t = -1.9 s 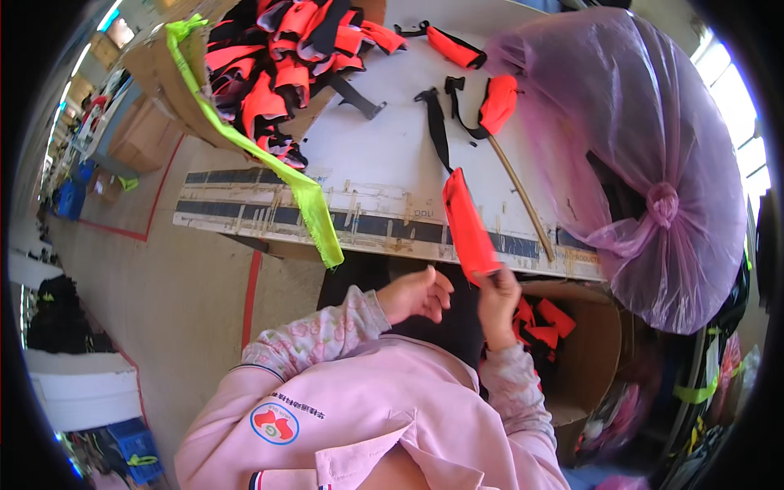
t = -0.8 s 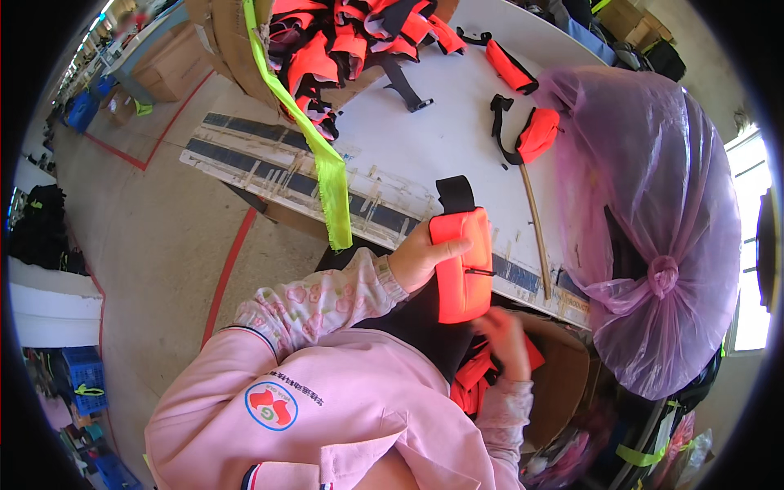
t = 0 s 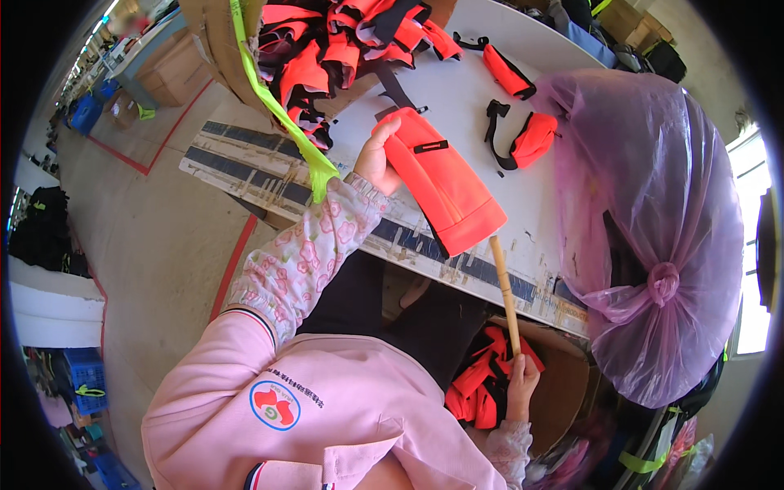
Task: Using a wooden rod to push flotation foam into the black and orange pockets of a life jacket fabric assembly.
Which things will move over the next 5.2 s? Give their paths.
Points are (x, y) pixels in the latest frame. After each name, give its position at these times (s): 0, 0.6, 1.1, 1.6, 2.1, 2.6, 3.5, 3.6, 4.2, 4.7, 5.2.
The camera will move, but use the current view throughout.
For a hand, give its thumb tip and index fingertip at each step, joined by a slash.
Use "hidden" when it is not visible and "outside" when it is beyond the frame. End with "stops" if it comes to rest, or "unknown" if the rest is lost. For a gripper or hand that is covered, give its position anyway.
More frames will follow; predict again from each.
orange and black fabric pocket with strap: (443, 181) (444, 189) (452, 225) (460, 238) (446, 208) (469, 235) hidden hidden hidden hidden hidden
orange and black fabric pocket with strap: (534, 140) (534, 140) (534, 140) (534, 140) (534, 140) (534, 140) (534, 140) (535, 141) (527, 208) (457, 237) (447, 237)
wooden rod: (505, 292) (495, 300) (472, 308) (463, 317) (488, 293) (480, 315) (557, 243) (559, 239) (550, 244) stops
left hand: (397, 120)/(410, 117) (391, 129)/(408, 128) (435, 163)/(447, 155) (458, 190)/(464, 182) (420, 151)/(433, 138) (455, 194)/(466, 173) (501, 180)/(505, 162) (500, 176)/(504, 158) (442, 228)/(458, 227) (434, 247)/(434, 237) (423, 295)/(421, 266)
right hand: (522, 356)/(512, 368) (515, 359)/(504, 369) (495, 346)/(493, 354) (465, 321)/(459, 334) (499, 342)/(486, 353) (477, 318)/(465, 331) (556, 306)/(561, 300) (557, 298)/(564, 292) (535, 204)/(528, 196) (463, 287)/(477, 245) (458, 290)/(456, 268)

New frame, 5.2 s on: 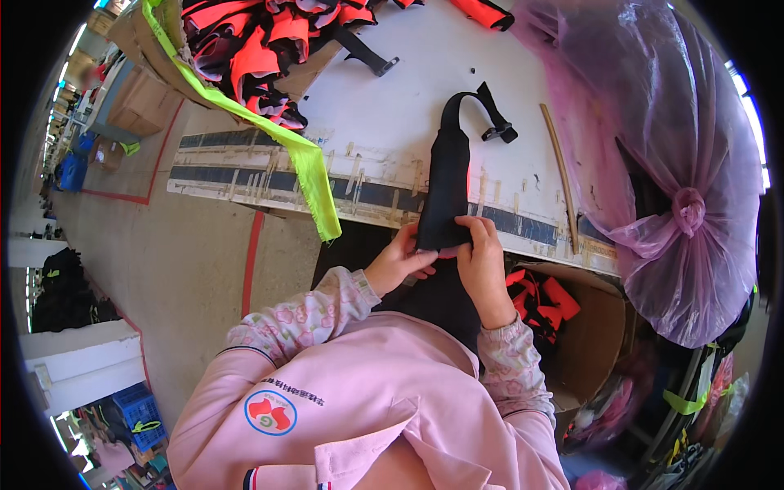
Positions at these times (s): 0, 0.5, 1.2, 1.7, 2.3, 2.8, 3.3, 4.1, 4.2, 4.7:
orange and black fabric pocket with strap: (446, 190) (434, 193) (430, 195) (431, 188) (437, 200) (444, 200) (441, 199) (444, 204) (441, 203) (436, 198)
wooden rod: (564, 176) (564, 176) (564, 176) (564, 176) (564, 176) (566, 164) (480, 321) (474, 281) (468, 274) (464, 276)
left hand: (435, 257)/(428, 226) (413, 226)/(417, 217) (419, 229)/(430, 234) (428, 233)/(439, 231) (428, 230)/(446, 237) (442, 234)/(457, 238) (445, 237)/(458, 245) (449, 250)/(457, 258) stops
right hand: (472, 245)/(465, 221) (450, 247)/(452, 229) (448, 253)/(447, 231) (417, 209)/(446, 159) (434, 201)/(446, 169) (578, 228)/(581, 216) (509, 377)/(503, 383) (480, 310)/(480, 321) (471, 288)/(471, 300) (472, 302)/(468, 317)

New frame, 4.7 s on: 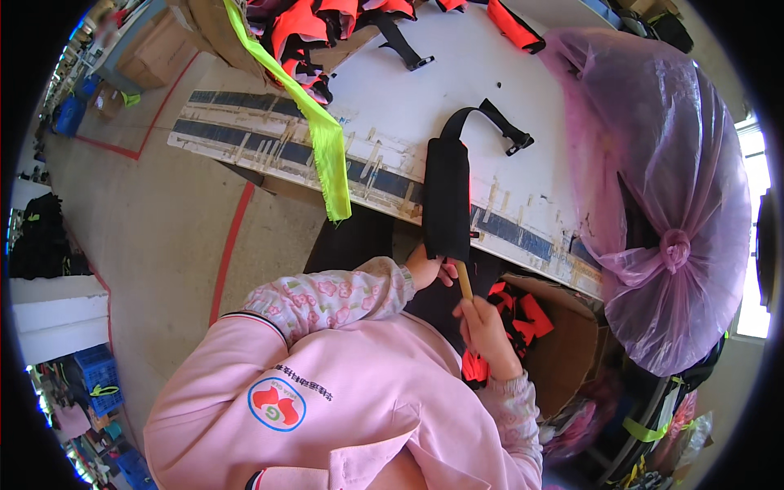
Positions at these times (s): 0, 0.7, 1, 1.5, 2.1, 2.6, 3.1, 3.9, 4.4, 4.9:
orange and black fabric pocket with strap: (447, 198) (443, 201) (453, 201) (461, 205) (458, 198) (443, 164) (466, 188) (464, 191) (467, 188) (474, 187)
wooden rod: (463, 277) (456, 276) (470, 295) (453, 272) (458, 276) (472, 275) (578, 203) stops
gray foam pad: hidden hidden hidden hidden hidden hidden hidden hidden (624, 251) (482, 290)
left hand: (448, 250)/(455, 257) (445, 248)/(455, 257) (455, 253)/(458, 263) (449, 257)/(453, 264) (451, 257)/(454, 257) (438, 216)/(446, 223) (449, 234)/(454, 245) (446, 243)/(452, 252) (450, 238)/(458, 248) (463, 241)/(473, 236)
right hand: (468, 303)/(461, 317) (459, 295)/(451, 310) (467, 340)/(454, 352) (450, 273)/(438, 284) (454, 279)/(441, 287) (474, 316)/(475, 316) (603, 251)/(608, 247) (631, 243)/(637, 237) (621, 249)/(625, 238) (502, 294)/(506, 274)

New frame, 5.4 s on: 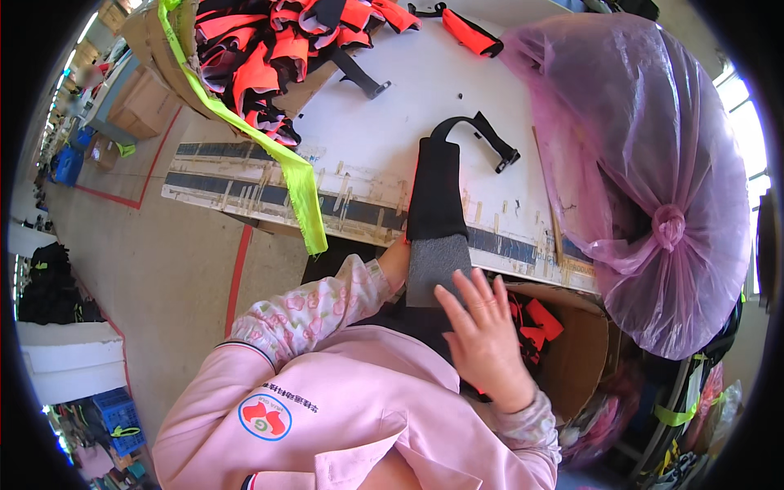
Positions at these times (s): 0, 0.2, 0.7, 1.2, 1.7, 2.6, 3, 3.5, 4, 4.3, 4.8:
orange and black fabric pocket with strap: (436, 190) (446, 196) (447, 202) (449, 215) (450, 226) (438, 212) (439, 215) (445, 212) (444, 208) (438, 206) (436, 220)
left hand: (431, 235)/(447, 235) (440, 241)/(453, 240) (435, 242)/(452, 244) (441, 283)/(450, 284) (439, 287)/(448, 267) (424, 265)/(431, 254) (428, 269)/(435, 260) (433, 265)/(437, 263) (417, 249)/(427, 259) (425, 262)/(428, 271) (431, 269)/(431, 272)
right hand: (462, 323)/(449, 286) (443, 301)/(441, 267) (446, 299)/(446, 260) (443, 279)/(446, 278) (430, 289)/(432, 295) (417, 268)/(416, 267) (420, 281)/(420, 280) (435, 278)/(428, 254) (436, 276)/(428, 256) (419, 262)/(426, 236) (425, 172)/(440, 144)

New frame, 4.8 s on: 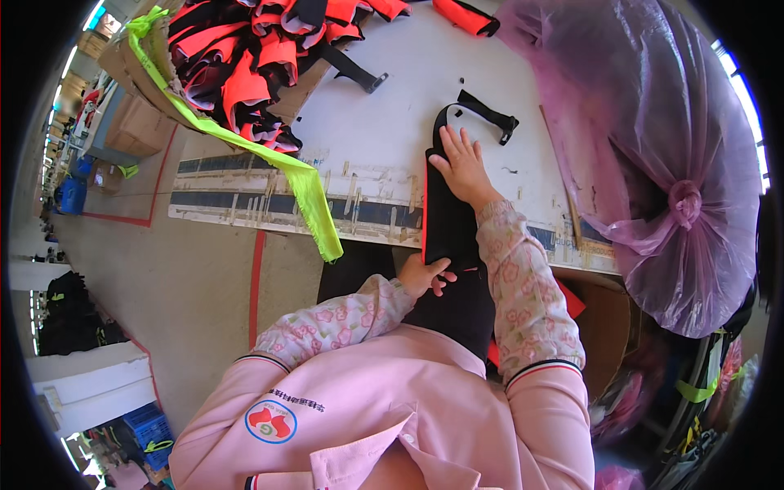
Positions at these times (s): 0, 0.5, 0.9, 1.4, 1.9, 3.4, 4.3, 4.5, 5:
orange and black fabric pocket with strap: (448, 211) (450, 206) (590, 285) hidden hidden hidden hidden hidden hidden
pile of orange and black fabric pockets: (255, 61) (255, 61) (255, 61) (291, 19) (256, 63) (283, 46) (277, 69) (312, 60) (341, 53)
left hand: (448, 261)/(449, 263) (449, 259)/(451, 271) (438, 183)/(447, 195) outside (185, 22)/(145, 29) outside (182, 61)/(178, 58) (218, 41)/(218, 37) (339, 27)/(340, 7)
right hand: (433, 162)/(445, 132) (468, 284)/(466, 255) (642, 324)/(640, 309) (610, 293)/(611, 281) (492, 212)/(486, 206) (466, 73)/(464, 63) (349, 34)/(365, 28) (370, 55)/(385, 49) (420, 77)/(427, 72)

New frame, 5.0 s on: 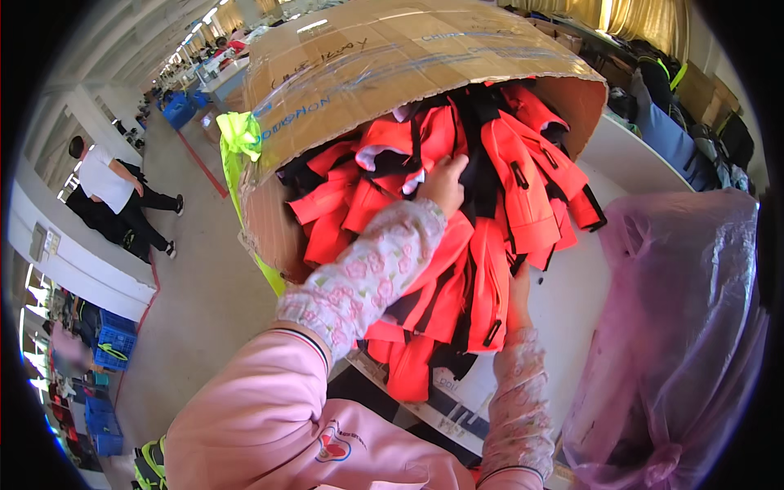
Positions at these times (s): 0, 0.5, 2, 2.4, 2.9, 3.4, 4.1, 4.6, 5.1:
large cardboard box with neon ribbon: (398, 80) (303, 113) (528, 203) (590, 213) (598, 163) (548, 131) (316, 99) (275, 126) (265, 129)
pile of orange and black fabric pockets: (441, 214) (358, 250) (438, 401) stops
left hand: (451, 183)/(461, 161) (319, 337)/(330, 335) (300, 78)/(343, 68) outside unknown
right hand: (502, 260)/(511, 255) (453, 213)/(442, 201) (568, 369)/(560, 358) (588, 370)/(580, 357) (566, 297)/(556, 278) (588, 284)/(581, 259) (451, 135)/(473, 117) (274, 88)/(305, 68) (230, 182)/(242, 158)

